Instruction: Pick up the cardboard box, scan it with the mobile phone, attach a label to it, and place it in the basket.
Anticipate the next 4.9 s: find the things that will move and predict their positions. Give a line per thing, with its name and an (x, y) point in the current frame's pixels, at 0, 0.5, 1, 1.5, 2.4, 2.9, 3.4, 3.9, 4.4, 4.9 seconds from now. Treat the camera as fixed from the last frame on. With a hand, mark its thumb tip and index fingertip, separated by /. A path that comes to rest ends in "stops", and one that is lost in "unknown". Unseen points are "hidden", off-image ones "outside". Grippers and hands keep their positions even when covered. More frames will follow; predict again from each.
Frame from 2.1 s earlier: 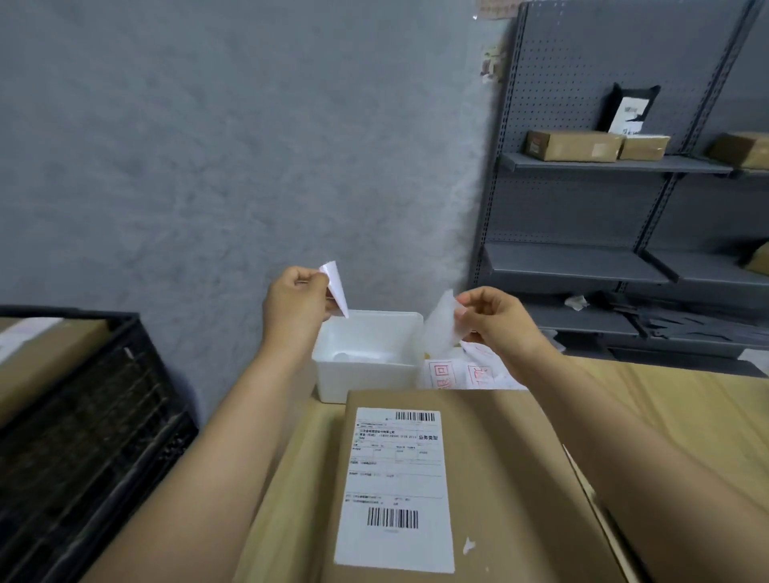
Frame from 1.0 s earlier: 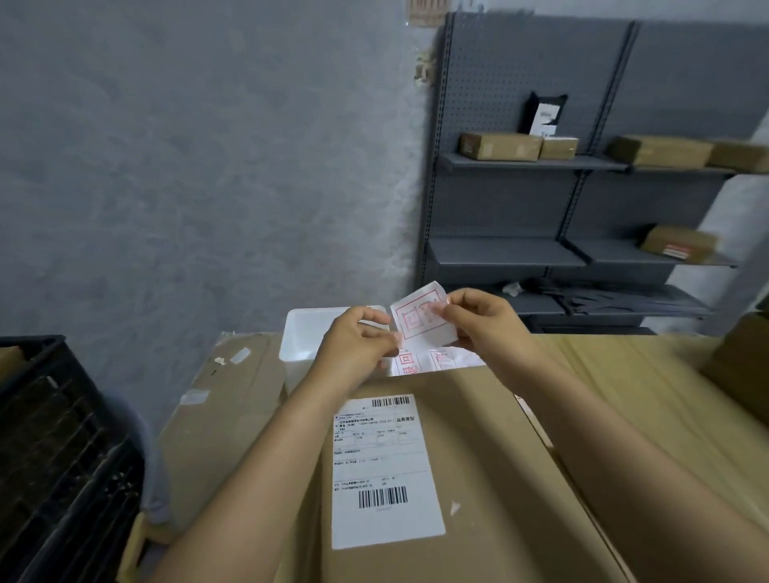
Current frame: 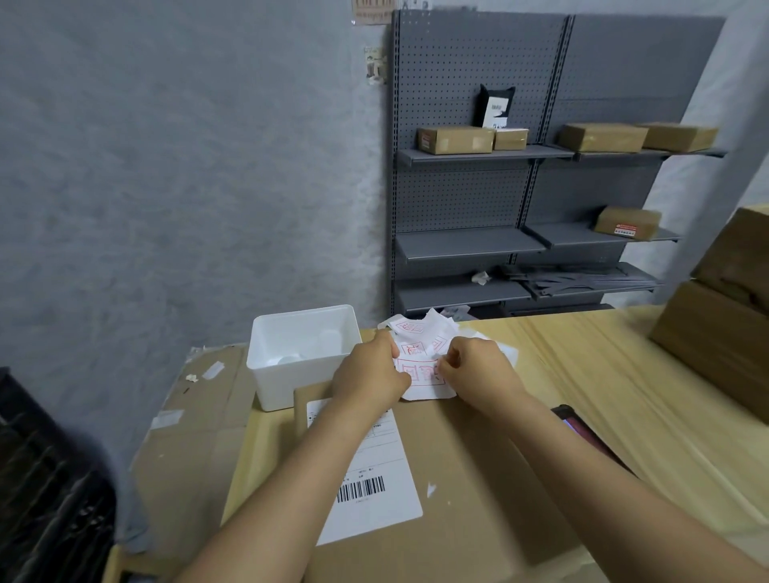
flat plain cardboard box with shipping label: (435, 487) (435, 487) (435, 487) (437, 479) (123, 539) outside outside outside outside outside
white sticker with red characters: (423, 376) (421, 379) (423, 380) (423, 381) (91, 421) outside outside outside outside outside
left hand: (400, 372)/(396, 354) (415, 379)/(417, 356) (382, 383)/(378, 363) (318, 423)/(314, 397) outside outside outside outside outside outside
right hand: (445, 358)/(455, 370) (426, 373)/(418, 355) (466, 376)/(461, 360) (507, 409)/(507, 404) (210, 520)/(235, 449) outside outside outside outside outside

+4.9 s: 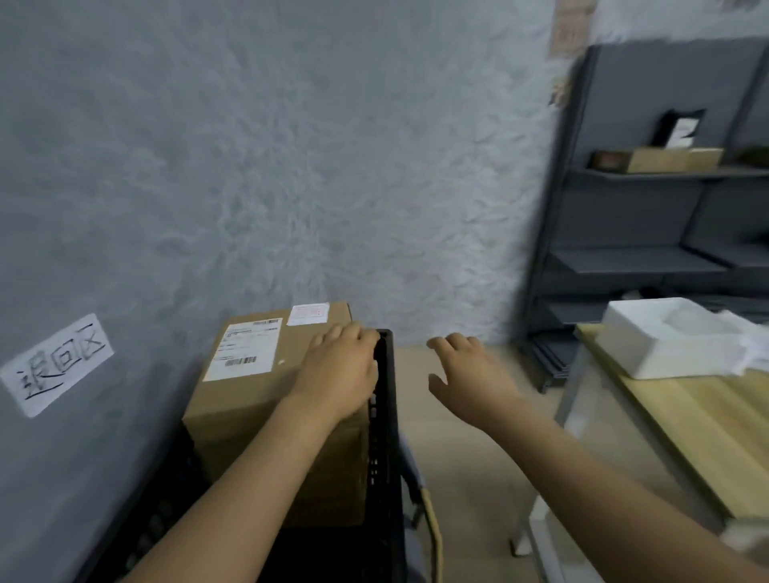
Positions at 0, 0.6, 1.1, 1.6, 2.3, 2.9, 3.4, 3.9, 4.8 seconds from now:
left hand: (376, 351)/(381, 325) outside outside outside outside outside outside outside outside
right hand: (428, 369)/(428, 335) outside outside outside outside outside outside outside outside

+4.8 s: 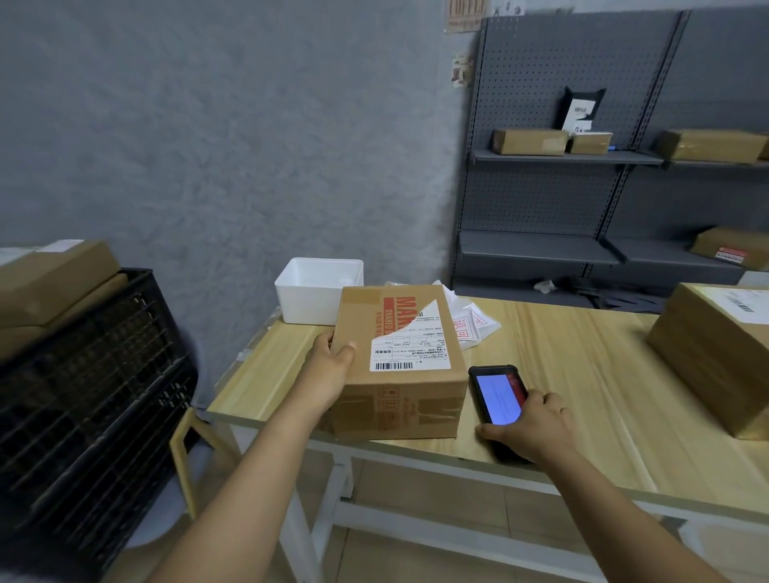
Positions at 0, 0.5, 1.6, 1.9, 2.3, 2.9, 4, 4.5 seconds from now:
cardboard box with red print and torn shipping label: (399, 357) (397, 359) (398, 370) (396, 372) (406, 373) (404, 365) (403, 354) (403, 354)
black mobile phone scanner: (502, 406) (509, 386) (491, 461) (523, 438) (531, 418) (518, 407) (529, 426) (529, 426)
white sticker with red characters: hidden hidden hidden hidden hidden hidden (463, 317) (433, 247)
translucent sticker backing paper: hidden hidden hidden hidden hidden hidden (467, 324) (431, 260)
left hand: (350, 339)/(339, 328) (349, 340)/(340, 330) (363, 382)/(346, 366) (362, 381)/(341, 365) (367, 370)/(340, 358) (348, 319)/(326, 314) (403, 253)/(405, 260) (421, 225)/(419, 238)
right hand: (476, 426)/(526, 397) (482, 399)/(509, 398) (470, 543)/(524, 500) (500, 498)/(557, 476) (508, 455)/(556, 423) (493, 423)/(538, 404) (476, 301)/(476, 309) (440, 232)/(436, 229)

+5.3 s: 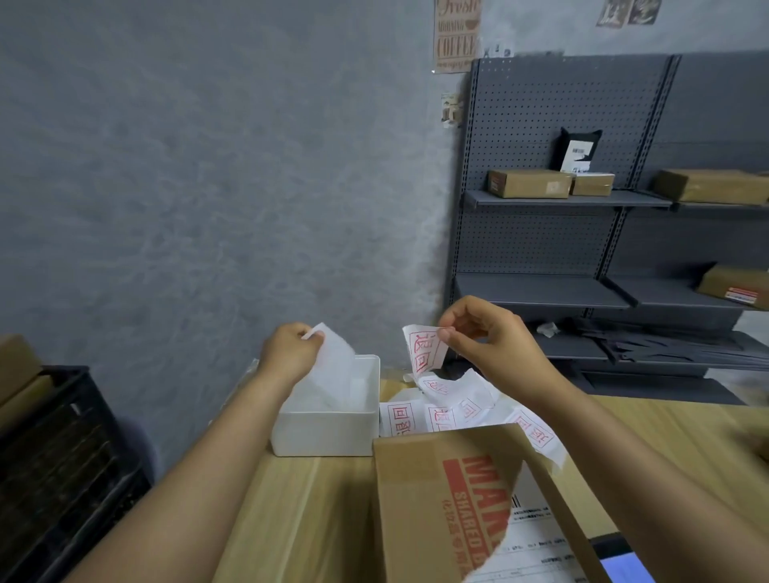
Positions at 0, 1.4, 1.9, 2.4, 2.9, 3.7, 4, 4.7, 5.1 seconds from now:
cardboard box with red print and torn shipping label: (481, 511) (481, 511) (481, 511) (481, 511) outside outside (208, 557) outside outside
white sticker with red characters: (424, 350) (438, 470) (440, 479) (426, 490) (440, 510) outside outside hidden outside
left hand: (318, 332)/(319, 347) (425, 425)/(419, 428) (431, 429)/(426, 404) (440, 460)/(437, 421) (419, 501)/(403, 440) (325, 574)/(322, 526) (91, 526)/(114, 486) outside outside
right hand: (440, 330)/(442, 333) (479, 442)/(493, 460) (481, 451)/(492, 438) (459, 451)/(458, 420) (511, 498)/(504, 454) (529, 563)/(520, 530) (308, 513)/(325, 486) outside outside

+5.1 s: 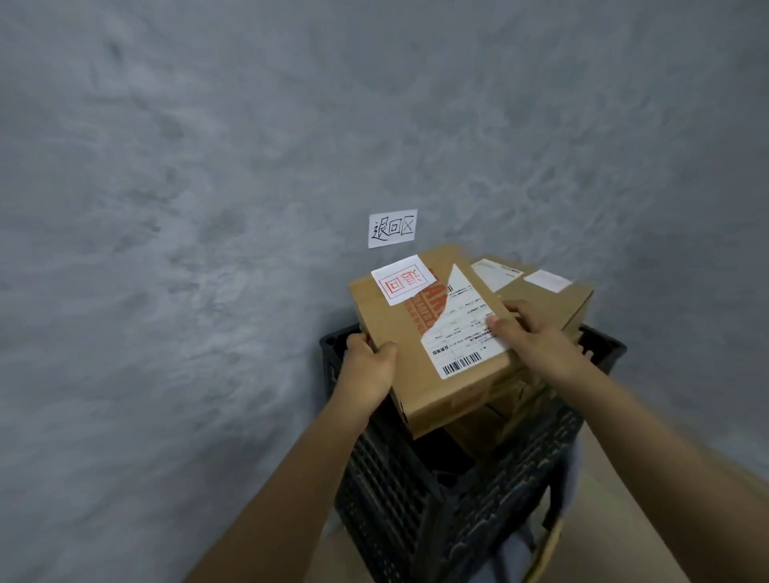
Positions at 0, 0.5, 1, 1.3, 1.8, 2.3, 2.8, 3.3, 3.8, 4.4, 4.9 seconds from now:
cardboard box with red print and torn shipping label: (439, 337) (435, 377) (431, 415) (426, 430) (435, 428) (453, 439) (453, 439) hidden hidden hidden hidden
white sticker with red characters: (402, 279) (412, 324) (407, 371) (405, 383) (410, 389) (420, 416) (440, 471) hidden hidden hidden hidden
left hand: (390, 340)/(374, 337) (407, 373)/(387, 363) (433, 376)/(398, 376) (420, 399)/(395, 392) (432, 396)/(402, 395) (453, 371)/(443, 354) outside unknown
right hand: (489, 312)/(491, 303) (470, 353)/(469, 358) (458, 390)/(457, 384) (456, 410)/(454, 398) (439, 403)/(434, 388) (494, 372)/(491, 352) outside unknown

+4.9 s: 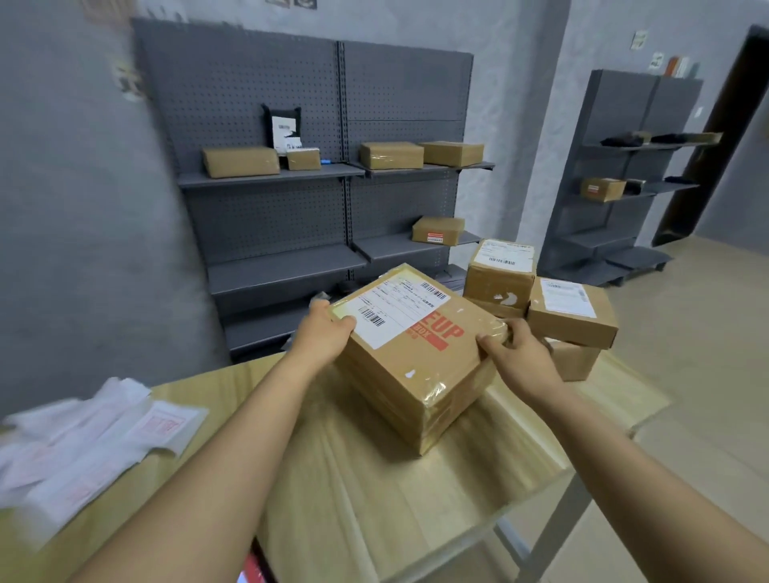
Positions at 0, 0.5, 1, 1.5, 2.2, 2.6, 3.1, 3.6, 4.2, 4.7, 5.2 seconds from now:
black mobile phone scanner: (252, 567) (252, 567) (252, 567) (252, 567) (219, 489) outside outside outside (224, 564) (248, 552) (257, 536)
taped cardboard box with red EUP print: (415, 351) (166, 461) outside outside outside outside outside outside outside outside outside
left hand: (349, 315)/(326, 300) outside outside outside outside outside outside outside outside outside outside
right hand: (480, 330)/(494, 321) (251, 400)/(274, 373) (3, 544)/(67, 473) (92, 537)/(155, 479) (140, 555)/(220, 500) outside outside outside outside outside/(250, 565) (173, 581)/(264, 514)

